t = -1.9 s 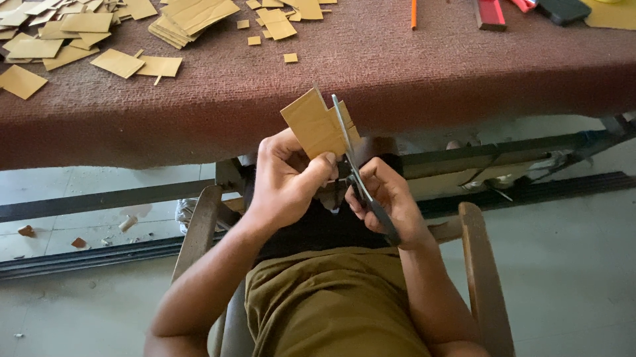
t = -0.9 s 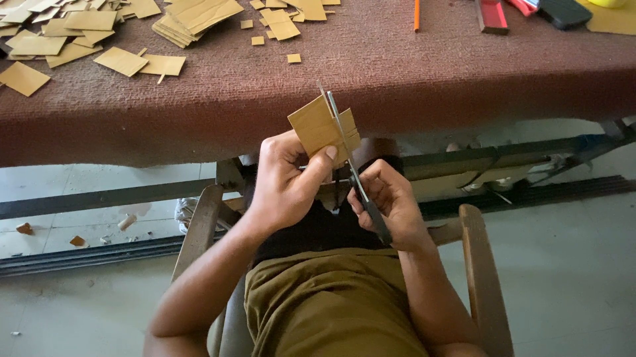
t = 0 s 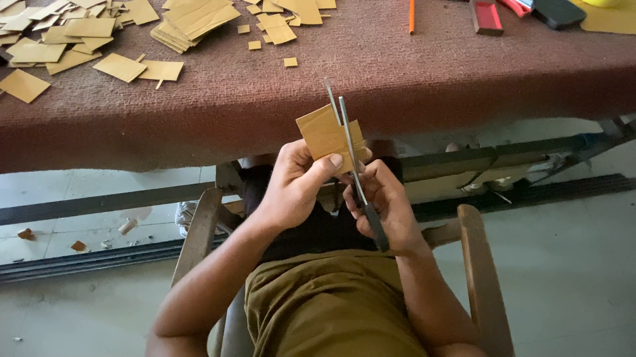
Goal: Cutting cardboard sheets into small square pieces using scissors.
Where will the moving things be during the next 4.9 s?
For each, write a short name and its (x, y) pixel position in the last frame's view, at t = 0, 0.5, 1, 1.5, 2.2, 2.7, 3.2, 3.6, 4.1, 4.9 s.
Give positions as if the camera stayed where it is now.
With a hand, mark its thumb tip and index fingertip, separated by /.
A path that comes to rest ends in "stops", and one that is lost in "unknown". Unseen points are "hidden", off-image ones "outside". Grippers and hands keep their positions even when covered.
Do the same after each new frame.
black-handled scissors: (359, 183) (355, 182) (353, 186) (363, 187) (349, 183) (365, 177) (366, 188) (368, 187) (366, 186) (390, 164)
small notched cardboard piece: (328, 137) (325, 135) (292, 111) (260, 107) (307, 127) (352, 145) (339, 153) (347, 163) (345, 162) (242, 6)
left hand: (348, 158)/(356, 160) (351, 154)/(361, 151) (315, 126)/(319, 130) (290, 115)/(282, 105) (284, 109)/(298, 80) (340, 146)/(337, 115) (331, 142)/(330, 116) (340, 148)/(345, 128) (337, 147)/(342, 126) outside
right hand: (343, 216)/(356, 187) (349, 223)/(353, 188) (362, 230)/(351, 199) (373, 225)/(365, 198) (354, 221)/(352, 201) (362, 205)/(350, 156) (368, 214)/(360, 186) (360, 216)/(361, 184) (355, 216)/(357, 184) (388, 201)/(380, 173)

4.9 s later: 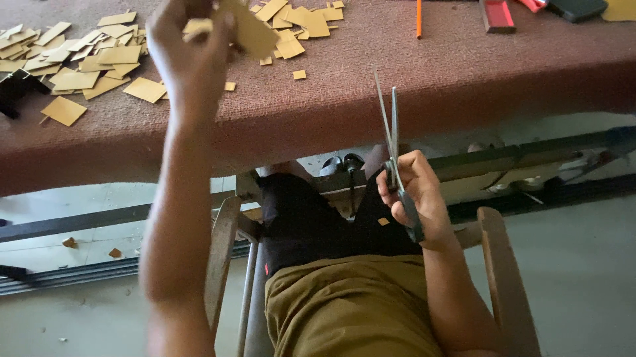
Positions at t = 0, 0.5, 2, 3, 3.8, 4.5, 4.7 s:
black-handled scissors: (396, 169) (392, 164) (384, 161) (369, 177) (371, 176) (381, 177) (378, 175)
small notched cardboard piece: (248, 28) (257, 45) stops
larger rectangular cardboard sheet: hidden hidden (314, 77) (335, 111) (341, 116) (351, 123) (351, 122)
left hand: (225, 17)/(218, 16) (224, 56)/(215, 38) (326, 117)/(289, 65) (339, 152)/(319, 101) (338, 147)/(320, 98) (351, 160)/(329, 111) (351, 160)/(327, 111)
right hand: (393, 205)/(387, 178) (388, 201)/(391, 175) (390, 198)/(380, 181) (369, 212)/(372, 188) (378, 210)/(366, 190) (389, 211)/(372, 191) (389, 212)/(374, 194)

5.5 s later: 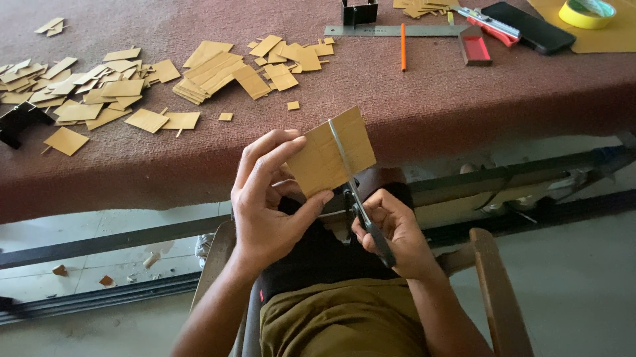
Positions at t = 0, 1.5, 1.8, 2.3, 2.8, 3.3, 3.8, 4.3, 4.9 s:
black-handled scissors: (357, 196) (363, 198) (362, 196) (365, 200) (360, 198) (349, 221) (348, 221) (351, 224) (345, 222)
larger rectangular cardboard sheet: (331, 153) (344, 163) (344, 162) (347, 165) (345, 161) (305, 157) (331, 181) (337, 179) (332, 179)
left hand: (330, 189)/(304, 145) (342, 197)/(323, 155) (341, 195)/(322, 154) (345, 199)/(326, 155) (336, 187)/(329, 166) (282, 166)/(251, 129) (310, 193)/(323, 149) (321, 196)/(319, 147) (311, 196)/(318, 146)
right hand: (362, 238)/(361, 225) (366, 238)/(363, 222) (360, 234)/(364, 222) (366, 239)/(365, 223) (352, 238)/(357, 215) (376, 269)/(346, 232) (368, 254)/(346, 232) (367, 255)/(348, 236) (353, 252)/(350, 237)

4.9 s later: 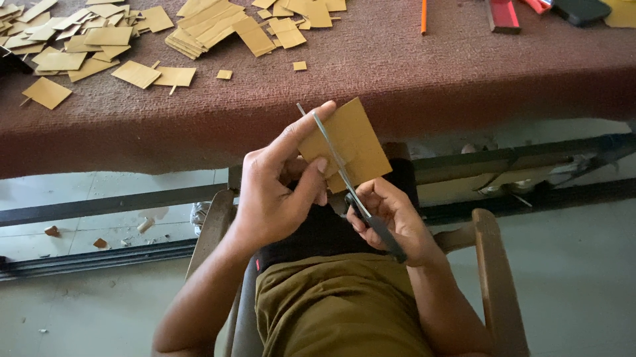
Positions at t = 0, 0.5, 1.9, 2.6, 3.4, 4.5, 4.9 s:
larger rectangular cardboard sheet: (344, 146) (342, 143) (346, 141) (333, 117) (335, 130) (328, 132) (336, 135)
left hand: (320, 163)/(331, 107) (313, 148)/(292, 101) (312, 145)/(305, 180) (298, 142)/(297, 142) (329, 179)/(333, 182) (314, 154)/(315, 181) (322, 151)/(327, 163)
right hand: (360, 226)/(356, 210) (362, 228)/(363, 212) (354, 227)/(355, 207) (369, 240)/(350, 205) (366, 241)/(355, 202) (351, 233)/(354, 203) (353, 231)/(354, 201)

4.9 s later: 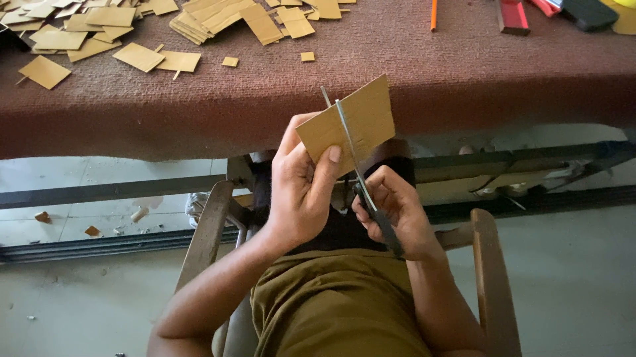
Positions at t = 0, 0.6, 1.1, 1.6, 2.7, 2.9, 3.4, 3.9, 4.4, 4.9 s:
black-handled scissors: (361, 181) (364, 182) (358, 184) (355, 180) (377, 148) (356, 171) (360, 166) (364, 176) (363, 178) (356, 175)
larger rectangular cardboard sheet: (348, 127) (353, 128) (330, 107) (293, 75) (254, 94) (263, 102) (290, 80) (314, 116) (326, 122) (319, 119)
tiny cardboard square: hidden hidden hidden (309, 104) (362, 73) stops
left hand: (334, 143)/(337, 155) (353, 152)/(362, 148) (325, 128)/(334, 122) (282, 95)/(287, 88) (256, 90)/(241, 79) (265, 94)/(259, 83) (288, 119)/(277, 99) (313, 134)/(308, 120) (327, 138)/(317, 129) (319, 137)/(309, 127)
right hand: (358, 225)/(358, 196) (354, 216)/(359, 191) (359, 226)/(354, 192) (351, 204)/(360, 194) (370, 182)/(379, 161) (362, 201)/(374, 183) (361, 197)/(372, 186) (374, 217)/(359, 183) (375, 223)/(357, 188) (363, 213)/(356, 190)

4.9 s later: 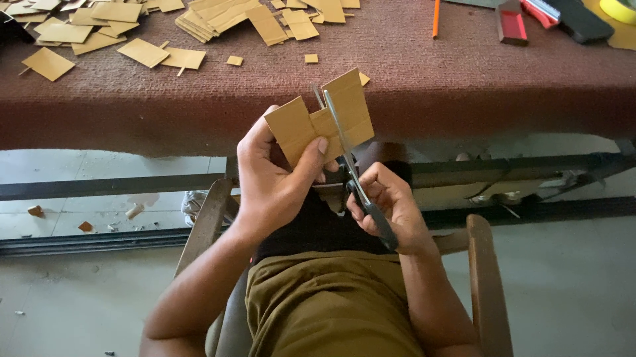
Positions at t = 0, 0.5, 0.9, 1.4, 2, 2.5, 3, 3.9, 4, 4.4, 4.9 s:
black-handled scissors: (355, 178) (344, 183) (348, 181) (346, 179) (351, 181) (351, 181) (356, 182) (355, 185) (352, 181) (369, 169) (410, 150)
larger rectangular cardboard sheet: (321, 122) (310, 134) (317, 139) (316, 142) (324, 147) (329, 154) (332, 157) (330, 151) (322, 145) (314, 130) (343, 155)
left hand: (320, 139)/(311, 129) (309, 125)/(308, 140) (319, 132)/(319, 149) (317, 134)/(317, 149) (326, 139)/(327, 157) (334, 146)/(331, 161) (336, 145)/(335, 161) (328, 138)/(329, 153) (320, 132)/(320, 146) (328, 135)/(321, 134) (348, 162)/(342, 162)
right hand: (361, 216)/(354, 193) (353, 227)/(346, 197) (354, 228)/(347, 198) (349, 228)/(346, 198) (350, 222)/(351, 197) (348, 226)/(346, 196) (353, 223)/(353, 193) (362, 222)/(345, 187) (359, 227)/(347, 189) (361, 208)/(370, 182) (399, 198)/(389, 159)

